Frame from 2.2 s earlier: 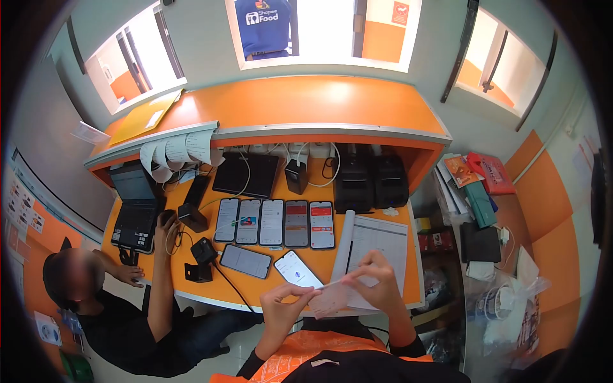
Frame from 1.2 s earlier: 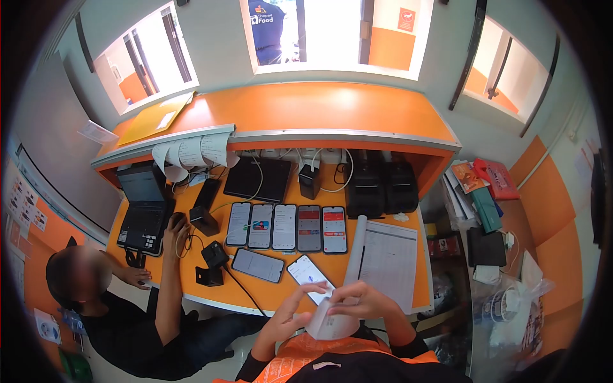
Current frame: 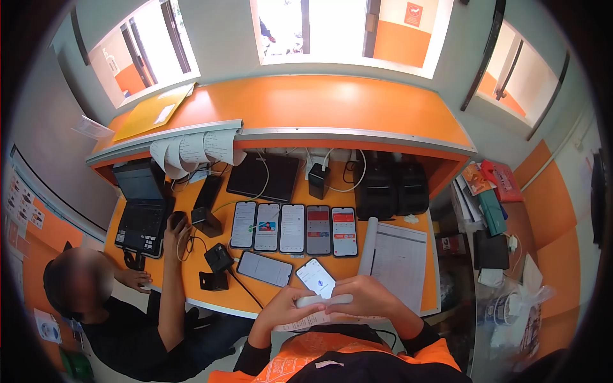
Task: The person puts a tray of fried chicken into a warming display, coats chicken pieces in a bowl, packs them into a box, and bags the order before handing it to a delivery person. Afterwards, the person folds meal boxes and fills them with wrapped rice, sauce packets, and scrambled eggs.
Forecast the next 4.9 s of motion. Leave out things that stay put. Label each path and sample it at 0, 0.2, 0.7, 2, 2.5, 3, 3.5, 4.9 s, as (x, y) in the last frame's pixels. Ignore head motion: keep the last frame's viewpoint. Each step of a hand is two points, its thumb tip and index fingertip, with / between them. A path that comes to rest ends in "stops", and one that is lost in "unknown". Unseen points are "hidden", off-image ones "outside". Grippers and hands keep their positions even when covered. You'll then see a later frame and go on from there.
white paper receipt: hidden (304, 308) (234, 214) (212, 158) (216, 147) hidden hidden hidden
white paper order receipt: (324, 308) (351, 302) (327, 227) (227, 174) hidden hidden hidden hidden
left hand: (321, 303)/(320, 302) (316, 293)/(317, 293) (230, 195)/(224, 177) (201, 152)/(211, 138) (212, 152)/(212, 134) (281, 155)/(268, 126) (503, 370)/(517, 352) unknown
right hand: (330, 312)/(335, 299) (331, 302)/(336, 291) (314, 192)/(321, 177) (223, 136)/(225, 132) (219, 148)/(227, 132) (296, 240)/(298, 227) (445, 372)/(441, 368) unknown

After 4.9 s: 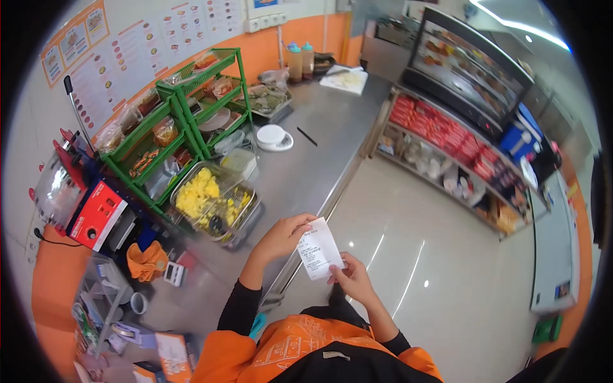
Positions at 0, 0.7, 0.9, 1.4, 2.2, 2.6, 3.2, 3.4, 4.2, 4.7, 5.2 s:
white paper order receipt: (319, 249) (294, 171) (292, 168) (286, 161) stops
left hand: (310, 228)/(315, 224) (283, 157)/(287, 157) (281, 155)/(284, 152) (292, 154)/(278, 150) (289, 150)/(276, 149) (292, 146)/(279, 145) (347, 120)/(345, 109) (390, 114)/(386, 106) (509, 179)/(510, 177) (533, 189)/(533, 188) (546, 201)/(545, 202)
right hand: (332, 268)/(329, 262) (306, 167)/(309, 168) (295, 147)/(298, 142) (270, 138)/(261, 121) (253, 136)/(256, 120) (253, 117)/(258, 119) (364, 109)/(355, 112) (399, 116)/(391, 117) (507, 185)/(503, 181) (542, 193)/(536, 182) (545, 204)/(543, 200)

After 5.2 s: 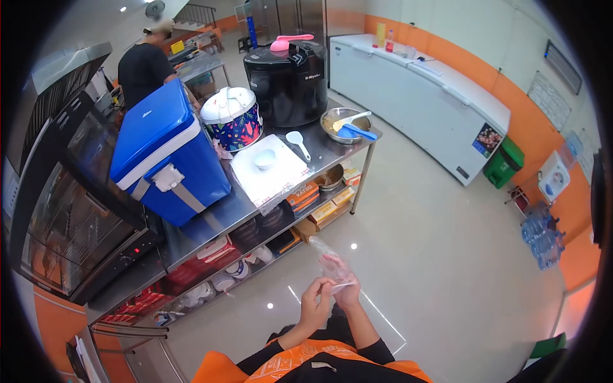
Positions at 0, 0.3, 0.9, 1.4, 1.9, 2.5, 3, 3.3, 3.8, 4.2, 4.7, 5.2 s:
larger orange Mang Katsu meal box: (303, 194) (303, 194) (303, 194) (303, 194) (303, 193) (306, 213) (247, 363) outside hidden hidden hidden hidden
smaller orange Mang Katsu meal box: hidden hidden hidden hidden hidden hidden hidden (202, 358) outside outside stops
left hand: (331, 285)/(332, 284) (362, 259)/(361, 255) (382, 250)/(378, 239) (385, 257)/(386, 256) (293, 198)/(284, 203) (301, 219)/(295, 222) outside outside unknown
right hand: (341, 275)/(331, 252) (341, 237)/(347, 222) (383, 217)/(363, 213) (376, 216)/(367, 216) (315, 207)/(322, 209) (315, 226)/(316, 222) (255, 309)/(258, 309) (202, 355)/(206, 357) outside outside outside (141, 377)/(145, 376)

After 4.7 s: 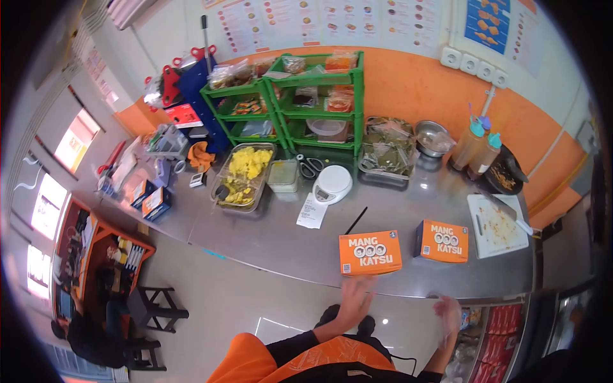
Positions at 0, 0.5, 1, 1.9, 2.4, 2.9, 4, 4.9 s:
left hand: (374, 294)/(370, 281) outside unknown
right hand: (449, 297)/(442, 298) outside unknown

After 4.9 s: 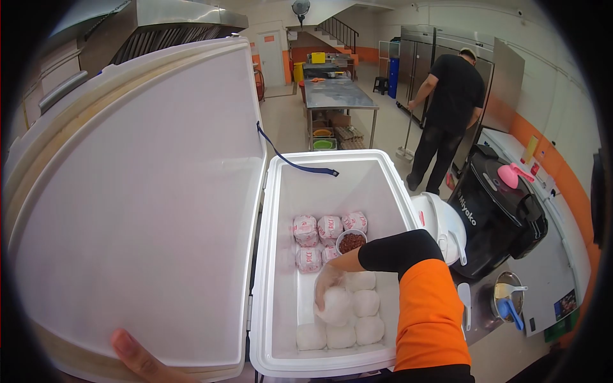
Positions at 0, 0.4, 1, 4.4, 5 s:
blue cooler box lid: (139, 215) (137, 226) (351, 328) hidden hidden
white wrapped rice ball: (336, 301) (375, 278) hidden hidden hidden
white wrapped rice ball: (333, 312) (345, 300) hidden hidden hidden
right hand: (324, 311)/(324, 318) (361, 261)/(338, 275) outside/(348, 374) unknown

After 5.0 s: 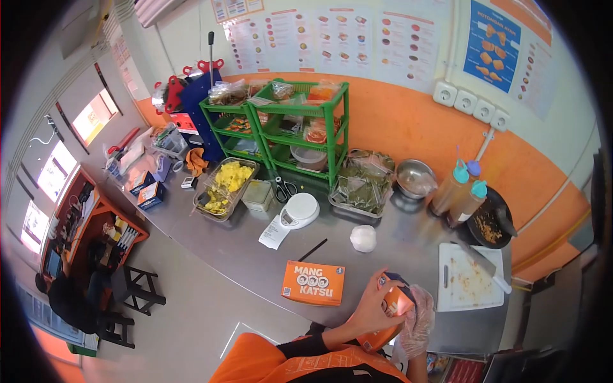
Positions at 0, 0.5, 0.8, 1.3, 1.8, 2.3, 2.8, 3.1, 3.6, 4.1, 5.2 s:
larger orange Mang Katsu meal box: (313, 283) (313, 283) (313, 283) (313, 283) (315, 284) (314, 294) (313, 300) (314, 300) (323, 306) (311, 281) (312, 273)
smaller orange Mang Katsu meal box: (385, 311) (376, 311) (364, 299) (360, 285) (404, 256) stops
white wrapped rice ball: hidden (417, 314) (417, 314) (417, 314) (417, 314) (417, 314) (417, 314) (417, 314) (417, 314) (417, 314) (400, 316)
left hand: (401, 315)/(402, 287) (393, 313)/(390, 275) (368, 328)/(354, 284) (334, 268)/(348, 283) (313, 302)/(331, 269) (323, 310)/(336, 271) (332, 309)/(336, 281) (334, 305)/(338, 280) (302, 298)/(310, 283) (315, 239)/(314, 243) (376, 236)/(353, 222)
right hand: (409, 310)/(417, 289) (386, 322)/(420, 304) (372, 328)/(406, 315) (387, 321)/(385, 315) (393, 298)/(407, 291) (322, 308)/(341, 288) (324, 314)/(341, 292) (321, 313)/(344, 291) (350, 316)/(360, 298) (347, 318)/(355, 308) (389, 307)/(411, 306)

